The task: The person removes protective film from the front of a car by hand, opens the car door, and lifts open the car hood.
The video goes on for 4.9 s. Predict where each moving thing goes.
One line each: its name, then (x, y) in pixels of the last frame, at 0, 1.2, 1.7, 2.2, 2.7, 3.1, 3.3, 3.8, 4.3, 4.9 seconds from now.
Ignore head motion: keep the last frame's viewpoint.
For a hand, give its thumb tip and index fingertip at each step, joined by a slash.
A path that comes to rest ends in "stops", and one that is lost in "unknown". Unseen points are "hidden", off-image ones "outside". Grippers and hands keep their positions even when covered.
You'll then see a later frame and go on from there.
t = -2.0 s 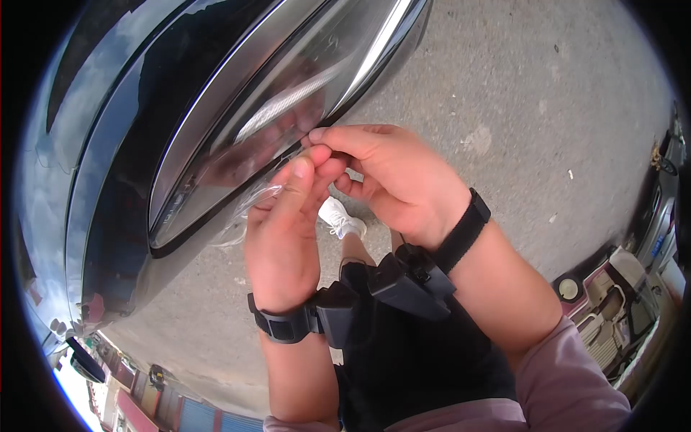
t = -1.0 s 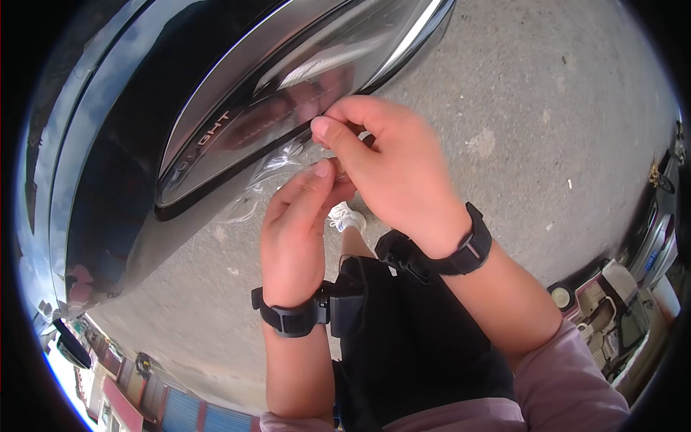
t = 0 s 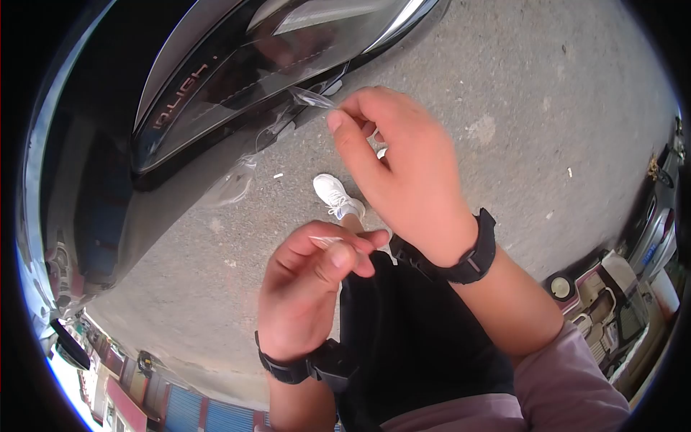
clear protective film: (286, 135) (266, 153) (261, 169) (250, 163) (239, 153) (229, 194) (214, 208) (223, 231) (226, 241) (216, 212)
left hand: (330, 243)/(350, 240) (273, 171)/(302, 158) (264, 185)/(280, 167) (265, 201)/(286, 186) (222, 196)/(240, 172) (223, 247)/(243, 231) (214, 195)/(245, 189) (206, 226)/(234, 207) (182, 218)/(216, 195) (211, 247)/(215, 225)
right hand: (343, 123)/(359, 132) (294, 143)/(321, 144) (315, 241)/(324, 240) (246, 182)/(270, 152) (252, 162)/(267, 165) (245, 202)/(259, 203) (239, 239)/(254, 238) (254, 306)/(258, 299) (247, 329)/(251, 314) (183, 222)/(218, 184)

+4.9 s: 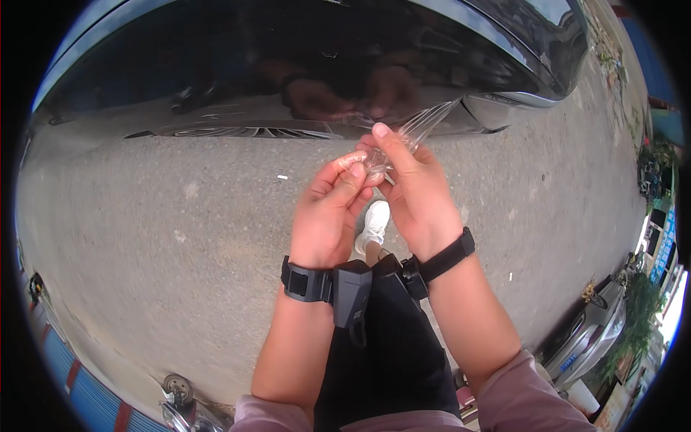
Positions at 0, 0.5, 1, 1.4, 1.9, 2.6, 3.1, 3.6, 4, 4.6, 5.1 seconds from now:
clear protective film: (391, 146) (382, 148) (373, 163) (374, 164) (396, 126) (402, 148) (397, 138) (397, 135) (385, 136) (401, 137) (445, 105)
left hand: (356, 167)/(363, 156) (288, 175)/(301, 170) (314, 155)/(325, 143) (312, 183)/(328, 175) (412, 128)/(415, 128) (396, 145)/(394, 145) (378, 141)/(388, 154) (398, 142)/(399, 167) (392, 153)/(395, 175) (340, 146)/(388, 156) (430, 97)/(454, 117)
right hand: (382, 131)/(380, 132) (378, 142)/(363, 135) (382, 155)/(365, 148) (396, 174)/(370, 172) (456, 136)/(456, 171) (470, 197)/(480, 216) (450, 138)/(459, 155) (434, 127)/(433, 148) (456, 139)/(461, 162) (450, 116)/(451, 131) (462, 135)/(470, 142)

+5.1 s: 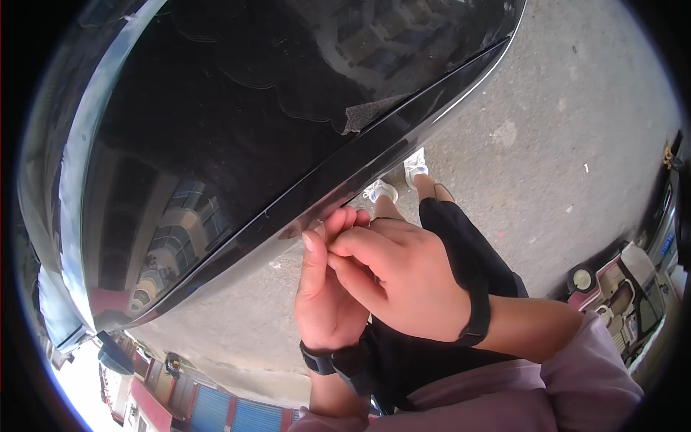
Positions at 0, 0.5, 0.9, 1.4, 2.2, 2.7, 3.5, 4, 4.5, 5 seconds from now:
clear protective film: (313, 232) (315, 232) (316, 235) (307, 243) (325, 233) (328, 219) (322, 227) (324, 234) (322, 243) (327, 250)
left hand: (292, 245)/(340, 215) (311, 253)/(349, 245) (307, 260)/(343, 254) (308, 262)/(346, 274) (283, 264)/(367, 225) (305, 239)/(360, 275) (301, 261)/(357, 301) (328, 286)/(375, 316) (331, 280)/(376, 312) (334, 295)/(373, 328)
right hand: (343, 254)/(355, 255) (362, 228)/(349, 225) (331, 242)/(334, 247) (331, 238)/(329, 255) (360, 243)/(374, 243) (380, 205)/(364, 213) (347, 245)/(349, 263) (343, 265)/(337, 283) (333, 215)/(312, 241) (366, 222)/(348, 238)

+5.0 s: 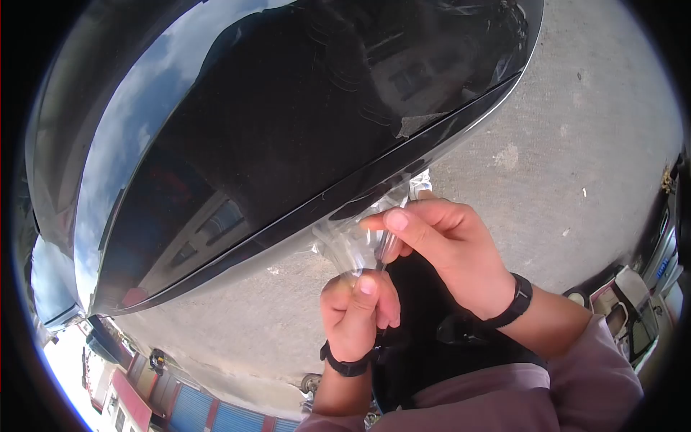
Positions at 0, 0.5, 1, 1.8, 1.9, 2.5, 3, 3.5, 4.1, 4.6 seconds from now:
clear protective film: (358, 240) (368, 225) (367, 217) (415, 200) (409, 203) (399, 188) (395, 192) (402, 200) (389, 210) (403, 198)
left hand: (362, 281)/(390, 316) (357, 262)/(397, 289) (431, 188)/(420, 190) (399, 200)/(443, 237) (401, 201)/(445, 242) (414, 214)/(452, 256) (420, 227)/(442, 267) (431, 248)/(445, 273) (426, 236)/(439, 269) (434, 245)/(443, 272)
right hand: (399, 215)/(377, 231) (416, 186)/(390, 213) (446, 245)/(428, 221) (466, 164)/(442, 196) (456, 165)/(437, 198) (480, 151)/(431, 186) (474, 155)/(407, 178) (480, 168)/(417, 181) (486, 172)/(409, 169) (530, 168)/(422, 177)

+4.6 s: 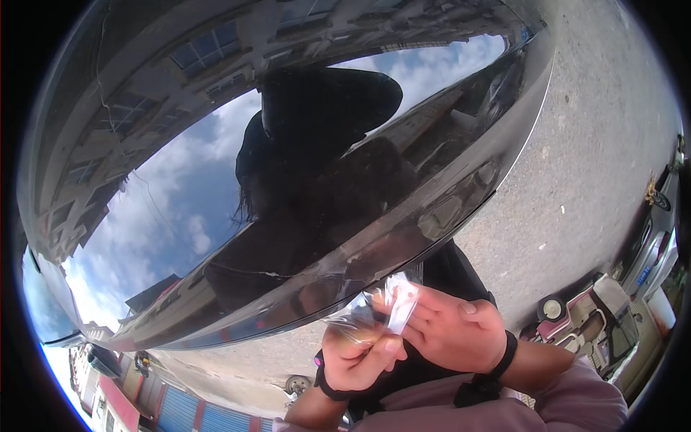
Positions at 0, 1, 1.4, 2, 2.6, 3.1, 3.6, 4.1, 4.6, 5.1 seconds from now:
clear protective film: (373, 308) (364, 319) (381, 313) (385, 308) (383, 311) (386, 326) (381, 323) (383, 310) (400, 281) (379, 290)
left hand: (392, 339)/(398, 352) (386, 338)/(390, 344) (392, 343)/(395, 337) (373, 338)/(396, 353) (390, 353)/(400, 362) (387, 348)/(394, 360) (386, 346)/(391, 335) (384, 339)/(411, 357) (400, 314)/(394, 307) (444, 245)/(440, 275)
right hand: (469, 304)/(388, 290) (435, 313)/(393, 294) (438, 304)/(392, 296) (436, 281)/(375, 295) (444, 284)/(384, 291) (471, 289)/(386, 297) (421, 296)/(395, 288) (433, 255)/(409, 301) (438, 273)/(421, 307) (457, 296)/(422, 316)

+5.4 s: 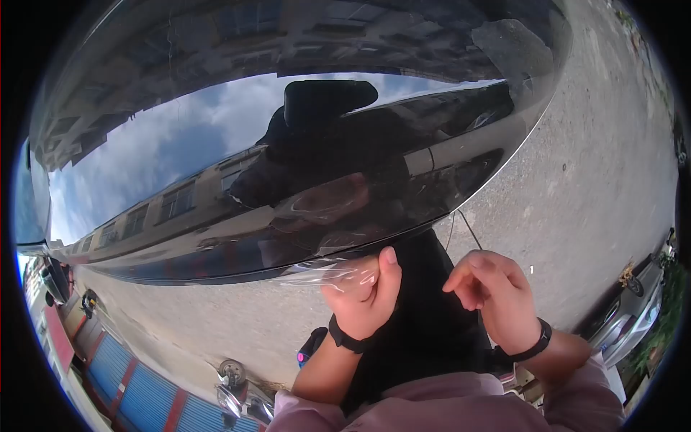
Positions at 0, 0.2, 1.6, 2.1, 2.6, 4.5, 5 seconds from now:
clear protective film: (329, 273) (328, 278) (280, 270) stops
left hand: (389, 252)/(389, 273) (392, 259)/(406, 285) unknown
right hand: (476, 258)/(448, 291) (429, 241)/(399, 267) unknown

